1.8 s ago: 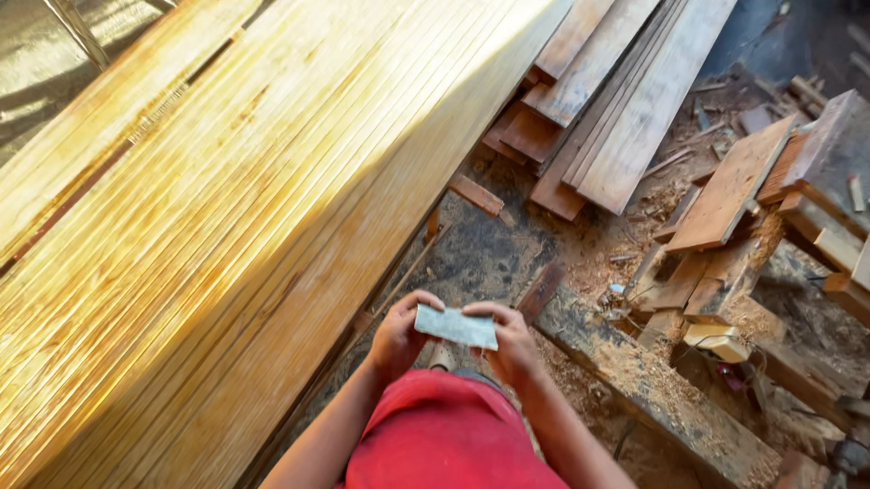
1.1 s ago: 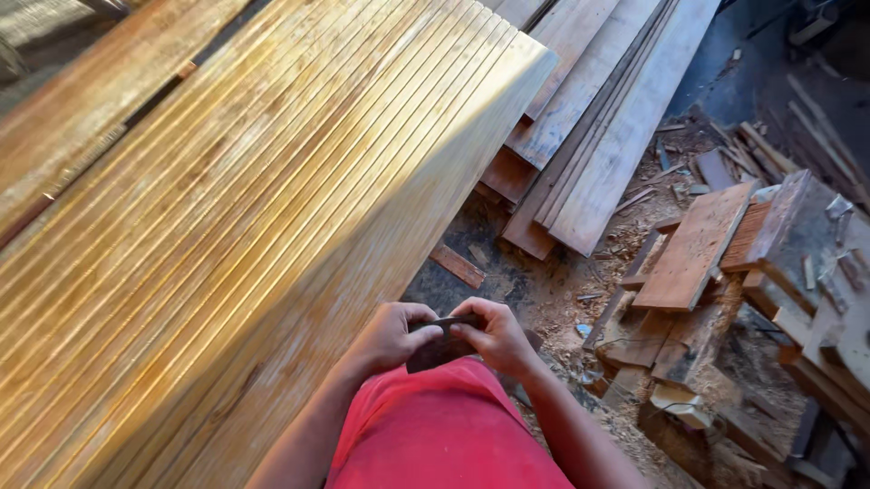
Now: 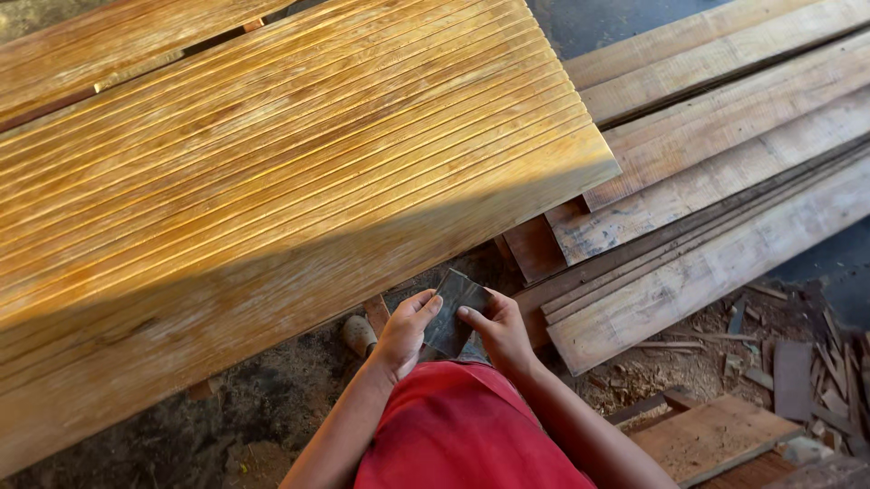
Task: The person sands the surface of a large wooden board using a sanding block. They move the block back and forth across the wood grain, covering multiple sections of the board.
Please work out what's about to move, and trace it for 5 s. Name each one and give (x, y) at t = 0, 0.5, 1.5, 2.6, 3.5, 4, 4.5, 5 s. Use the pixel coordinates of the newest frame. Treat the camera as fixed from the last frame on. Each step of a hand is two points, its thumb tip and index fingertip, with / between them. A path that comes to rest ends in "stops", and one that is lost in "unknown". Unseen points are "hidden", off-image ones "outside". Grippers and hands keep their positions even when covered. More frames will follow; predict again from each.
small folded grey sandpaper: (455, 304) (466, 303) (504, 227) (502, 226) (492, 218) (511, 182) (507, 213) (486, 224)
left hand: (436, 298)/(451, 295) (453, 294)/(464, 286) (480, 220)/(486, 214) (472, 217)/(480, 234) (499, 220)/(506, 241) (529, 204)/(527, 231) (500, 205)/(504, 227) (493, 244)/(493, 260)
right hand: (461, 311)/(458, 303) (475, 292)/(468, 283) (505, 207)/(500, 206) (483, 214)/(490, 227) (486, 204)/(489, 217) (509, 160)/(512, 175) (509, 194)/(507, 204) (489, 204)/(489, 214)

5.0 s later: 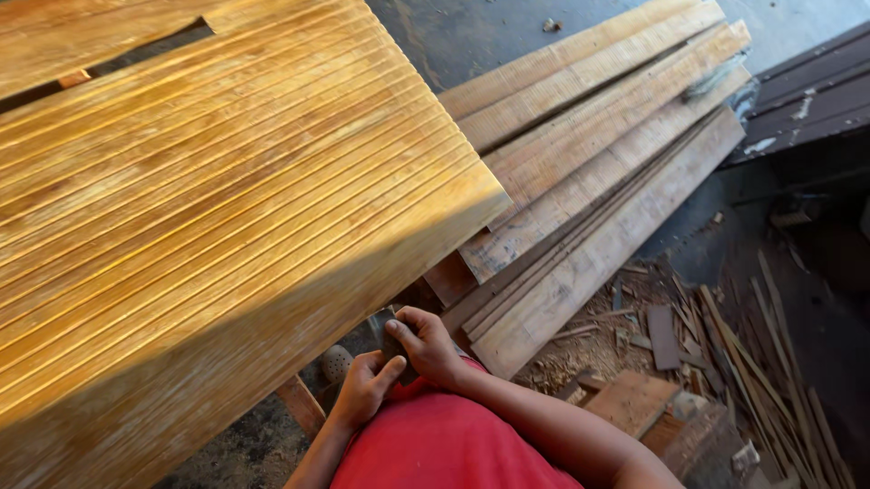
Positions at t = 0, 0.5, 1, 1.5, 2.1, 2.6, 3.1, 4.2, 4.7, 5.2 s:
small folded grey sandpaper: (390, 342) (446, 333) (462, 337) (456, 343) (465, 350) (486, 359) (506, 336) (496, 371) (492, 358) (493, 358)
left hand: (402, 361)/(404, 378) (457, 366)/(451, 384) (487, 366)/(486, 381) (463, 348)/(471, 356) (468, 353)/(472, 357) (483, 353)/(479, 360) (488, 328)/(479, 340) (500, 386)/(493, 382) (481, 368)/(476, 368) (482, 364)/(478, 370)
right hand: (390, 324)/(391, 333) (450, 318)/(447, 327) (461, 323)/(460, 329) (465, 335)/(466, 344) (476, 355)/(466, 345) (486, 359)/(490, 363) (506, 344)/(501, 324) (500, 369)/(506, 364) (510, 360)/(522, 353) (512, 362)/(517, 353)

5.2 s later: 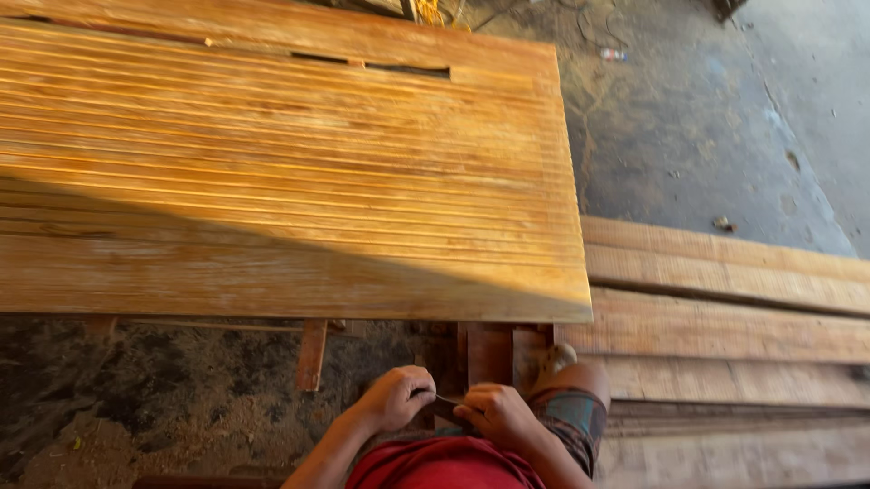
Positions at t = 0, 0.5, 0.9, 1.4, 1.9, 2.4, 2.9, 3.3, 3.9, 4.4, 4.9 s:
small folded grey sandpaper: (446, 401) (443, 437) (437, 426) (473, 360) (549, 249) (551, 240) (528, 239) (510, 238) (513, 236) (495, 235) (438, 243)
left hand: (433, 398)/(427, 402) (437, 436)/(432, 432) (435, 424)/(430, 422) (469, 362)/(464, 360) (438, 262)/(416, 247) (443, 249)/(423, 234) (449, 256)/(426, 236) (449, 258)/(424, 237) (449, 260)/(425, 238) (450, 260)/(424, 238) (435, 264)/(405, 240)
right hand: (458, 415)/(468, 412) (447, 449)/(454, 445) (439, 430)/(443, 426) (477, 369)/(478, 361) (558, 256)/(554, 250) (560, 240)/(556, 236) (533, 245)/(529, 235) (525, 243)/(517, 234) (511, 242)/(507, 232) (503, 244)/(492, 232) (457, 253)/(447, 240)

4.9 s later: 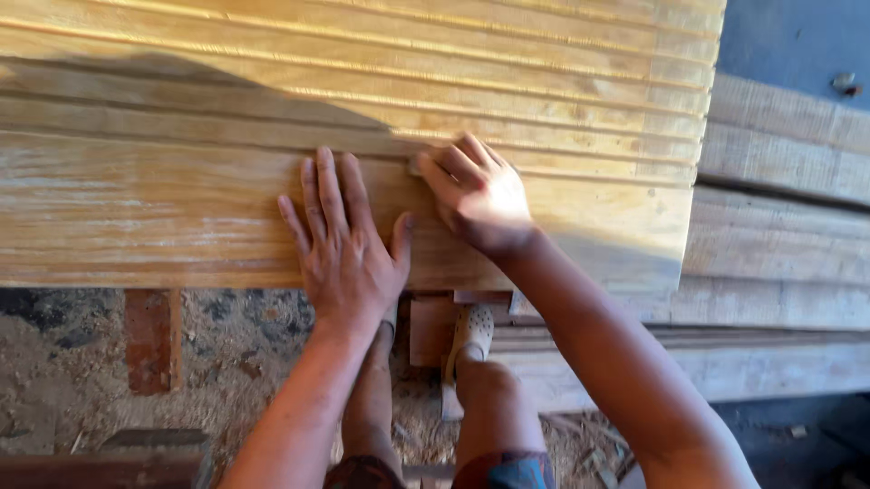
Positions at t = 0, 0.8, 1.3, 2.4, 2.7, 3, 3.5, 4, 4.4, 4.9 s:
small folded grey sandpaper: (417, 164) (662, 184) (660, 147) (523, 149) (383, 123) (410, 135) (327, 115) (355, 117) (308, 118) (313, 110)
left hand: (406, 210)/(343, 151) (402, 210)/(336, 150) (406, 211)/(341, 156) (311, 191)/(238, 132) (288, 183)/(215, 125) (281, 183)/(205, 119) (275, 180)/(199, 118) (275, 182)/(196, 119) (279, 183)/(182, 125) (281, 181)/(179, 122)
right hand: (455, 191)/(438, 162) (669, 186)/(671, 175) (668, 152)/(670, 147) (531, 160)/(524, 138) (421, 147)/(410, 134) (431, 137)/(403, 125) (388, 151)/(358, 126) (390, 149)/(352, 113) (350, 140)/(308, 115) (367, 158)/(331, 115)

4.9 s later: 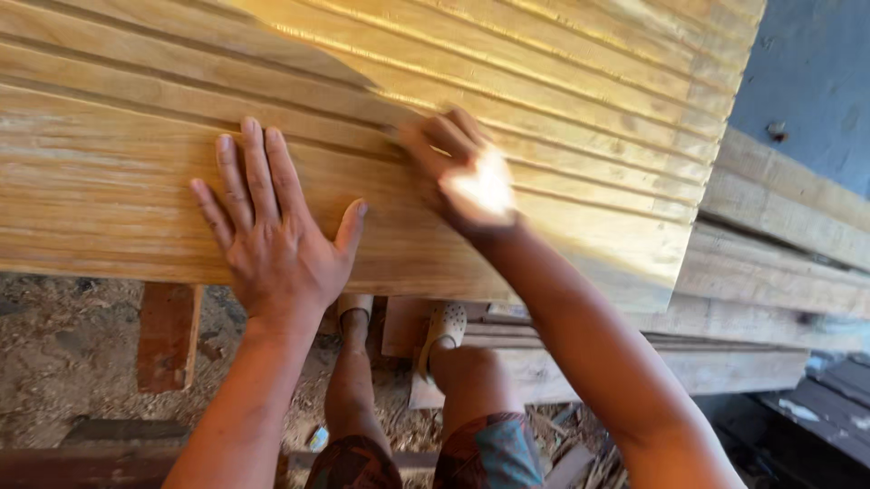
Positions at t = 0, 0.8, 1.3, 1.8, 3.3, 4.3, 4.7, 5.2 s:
small folded grey sandpaper: (394, 133) (443, 149) (719, 209) (669, 179) (672, 208) (660, 206) (660, 205) (667, 208)
left hand: (362, 203)/(264, 133) (376, 198)/(275, 131) (381, 192)/(276, 128) (380, 198)/(289, 130) (657, 214)/(670, 206) (663, 203)/(672, 203) (657, 206)/(658, 206) (660, 204)/(666, 208)
right hand: (438, 184)/(414, 142) (486, 186)/(475, 162) (726, 211)/(724, 211) (675, 183)/(676, 179) (662, 239)/(669, 242) (663, 240)/(674, 243) (663, 238)/(671, 244) (661, 242)/(667, 250)

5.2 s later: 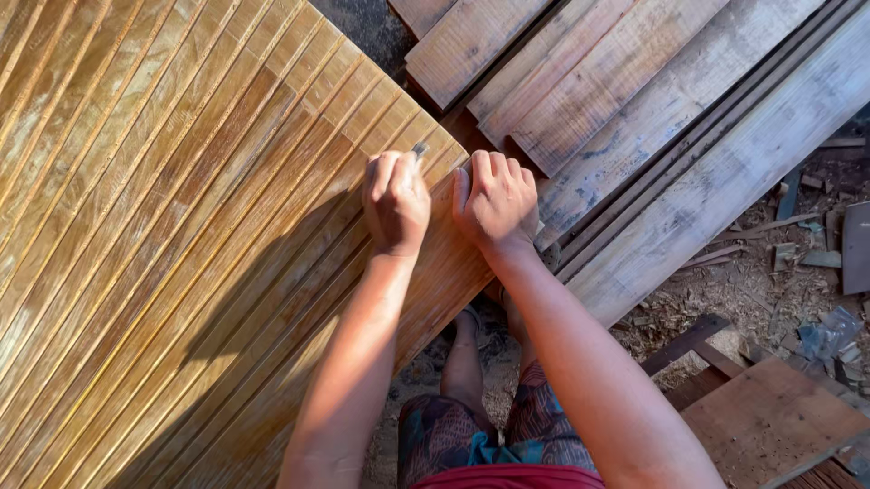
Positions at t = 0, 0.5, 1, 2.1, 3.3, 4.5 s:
small folded grey sandpaper: (419, 152) (430, 136) (423, 140) (440, 121) (356, 218) (279, 259)
left hand: (411, 159)/(415, 160) (423, 148)/(423, 150) (419, 149)/(420, 154) (431, 133)/(437, 130) (352, 227)/(354, 224) (276, 265)/(272, 271)

